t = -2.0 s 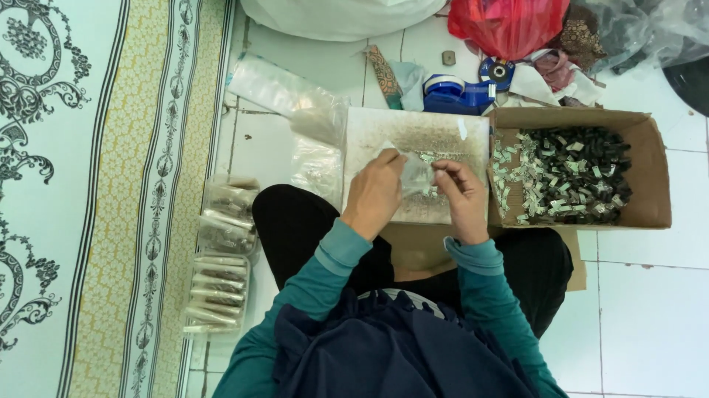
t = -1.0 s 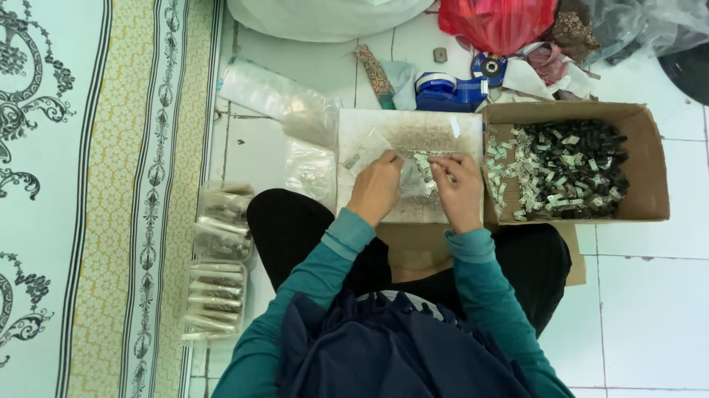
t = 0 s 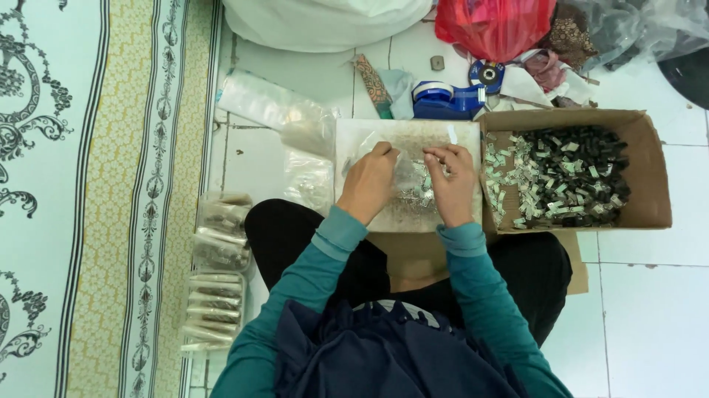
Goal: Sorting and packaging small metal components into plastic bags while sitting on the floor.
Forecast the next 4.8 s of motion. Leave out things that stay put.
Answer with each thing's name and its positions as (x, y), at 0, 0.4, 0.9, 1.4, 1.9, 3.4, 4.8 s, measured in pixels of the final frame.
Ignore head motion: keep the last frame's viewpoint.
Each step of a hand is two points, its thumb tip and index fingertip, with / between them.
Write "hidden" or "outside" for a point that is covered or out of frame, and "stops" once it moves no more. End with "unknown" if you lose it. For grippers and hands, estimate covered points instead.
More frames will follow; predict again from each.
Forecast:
clear plastic bag: (397, 168) (353, 152) (401, 173) (357, 166) (399, 172) (365, 160) (388, 171)
left hand: (388, 170)/(397, 157) (330, 160)/(346, 136) (392, 176)/(405, 158) (337, 171)/(353, 146) (384, 175)/(396, 156) (343, 167)/(360, 143) (366, 174)/(382, 151)
right hand: (427, 155)/(426, 149) (413, 179)/(417, 175) (428, 176)/(427, 166) (420, 182)/(422, 177) (425, 170)/(430, 165) (450, 176)/(450, 166) (430, 186)/(433, 173)

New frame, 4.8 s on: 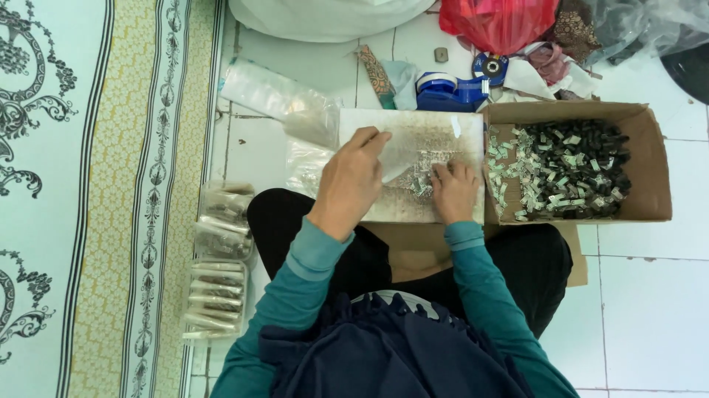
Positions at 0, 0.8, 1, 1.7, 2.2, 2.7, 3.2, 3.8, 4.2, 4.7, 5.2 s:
clear plastic bag: (393, 157) (409, 159) (379, 154) (408, 174) (396, 166) (397, 154) (407, 167) (403, 152) (407, 166) (409, 156) (425, 170)
left hand: (371, 160)/(388, 137) (394, 164)/(410, 144) (358, 156)/(376, 132) (400, 176)/(416, 158) (378, 166)/(393, 147) (379, 157)/(398, 135) (395, 172)/(407, 151) (386, 153)/(403, 134) (411, 180)/(424, 158) (391, 158)/(406, 135) (411, 172)/(425, 151)
right hand: (433, 178)/(436, 164) (446, 153)/(444, 141) (456, 167)/(458, 156) (459, 184)/(459, 187) (430, 171)/(433, 162) (437, 180)/(439, 176) (447, 161)/(447, 151) (444, 180)/(444, 179) (448, 164)/(446, 158) (432, 198)/(442, 187) (463, 166)/(458, 158)

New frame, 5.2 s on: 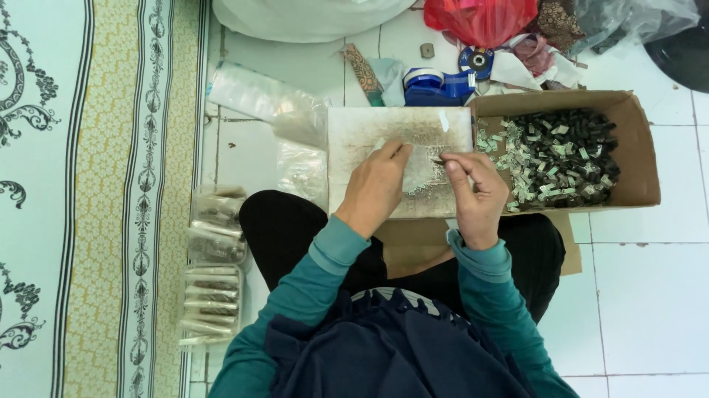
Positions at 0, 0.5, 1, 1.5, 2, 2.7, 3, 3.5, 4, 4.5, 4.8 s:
clear plastic bag: (410, 166) (374, 150) (397, 162) (391, 153) (381, 154) (374, 166) (350, 143) (397, 168) (368, 144) (422, 170) (414, 164)
left hand: (396, 168)/(409, 146) (352, 152)/(370, 123) (383, 161)/(395, 144) (371, 154)/(384, 132) (363, 156)/(377, 132) (359, 166)/(369, 144) (325, 153)/(338, 119) (389, 171)/(396, 156) (349, 154)/(363, 122) (408, 172)/(422, 148) (401, 168)/(414, 141)
right hand: (447, 160)/(441, 152) (427, 176)/(428, 166) (439, 166)/(439, 165) (429, 157)/(429, 150) (422, 173)/(424, 167) (415, 184)/(418, 171) (421, 183)/(423, 178) (421, 161)/(424, 145) (403, 187)/(410, 178) (460, 158)/(455, 151) (451, 154)/(448, 143)

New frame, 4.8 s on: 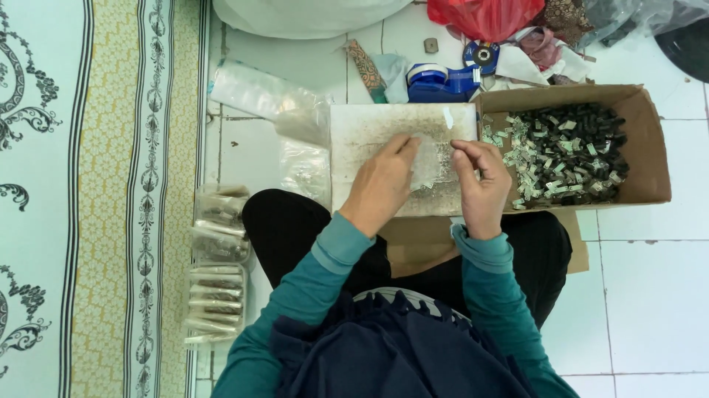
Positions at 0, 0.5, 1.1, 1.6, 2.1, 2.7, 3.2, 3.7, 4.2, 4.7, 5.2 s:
clear plastic bag: (419, 163) (396, 152) (390, 160) (383, 140) (400, 144) (405, 149) (417, 140) (411, 104) (391, 181) (390, 166) (390, 168)
small metal clip: hidden hidden hidden (420, 188) (418, 145) hidden hidden hidden hidden hidden hidden
left hand: (405, 166)/(419, 139) (382, 154)/(395, 129) (379, 160)/(392, 139) (366, 147)/(387, 120) (382, 140)/(407, 119) (377, 122)/(383, 84) (332, 169)/(339, 148) (325, 180)/(335, 160) (371, 191)/(387, 174) (377, 188)/(379, 181) (372, 190)/(370, 182)
right hand: (456, 152)/(453, 140) (427, 186)/(430, 180) (432, 155)/(433, 144) (415, 190)/(420, 184) (427, 142)/(429, 136) (395, 148)/(412, 137) (414, 151)/(419, 140) (398, 124)/(403, 113) (403, 200)/(400, 190) (413, 179)/(413, 186) (407, 181)/(418, 172)

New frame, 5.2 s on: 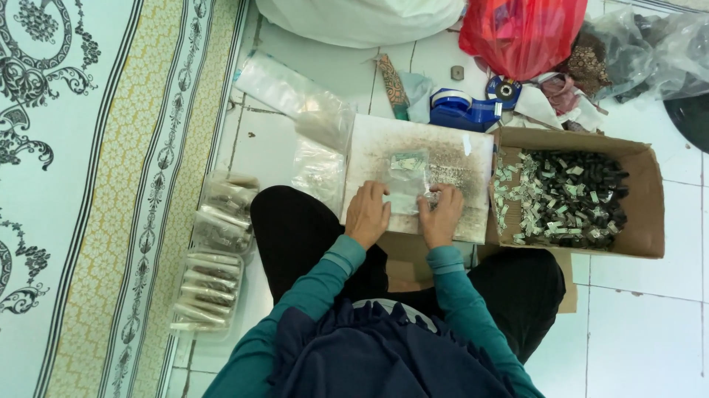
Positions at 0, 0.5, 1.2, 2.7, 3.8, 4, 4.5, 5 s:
clear plastic bag: (407, 182) (407, 179) (404, 196) (402, 199) (405, 196) (405, 197) (402, 205) (400, 203)
left hand: (386, 202)/(386, 194) (397, 209)/(391, 210) (396, 217)/(394, 215) (386, 211)/(394, 211) (394, 221)/(410, 209) (394, 223)/(408, 210) (389, 236)/(404, 215) (386, 236)/(402, 215)
right hand: (420, 198)/(432, 191) (404, 215)/(411, 195) (417, 216)/(421, 211) (415, 211)/(416, 206) (450, 181)/(448, 177) (489, 135)/(489, 133) (490, 110)/(488, 103) (491, 106)/(490, 107)

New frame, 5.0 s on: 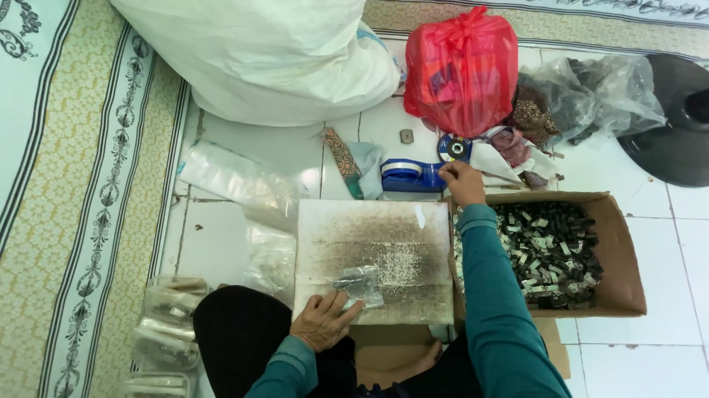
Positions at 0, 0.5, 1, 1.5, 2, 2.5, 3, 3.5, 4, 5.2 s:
clear plastic bag: (359, 286) (360, 288) (359, 288) (358, 288) (354, 299) (349, 297) (349, 297) (354, 294) (225, 339) hidden
strip of clear tape: (439, 169) (456, 163) (458, 170) (440, 198) (358, 289) (349, 290) hidden hidden hidden hidden
left hand: (348, 324)/(360, 302) (348, 324)/(361, 301) (349, 325)/(361, 303) (348, 320)/(359, 302) (350, 326)/(361, 312) (349, 324)/(357, 317) (349, 327)/(351, 322) (353, 304)/(349, 303) (199, 348)/(200, 330) (314, 255)/(324, 245)
right hand: (441, 172)/(441, 172) (463, 165)/(462, 155) (469, 173)/(470, 164) (436, 205)/(443, 186) (369, 307)/(354, 285) (364, 302)/(346, 282) (360, 301)/(341, 257) (356, 315)/(352, 296) (239, 336)/(243, 327) (393, 235)/(390, 226)

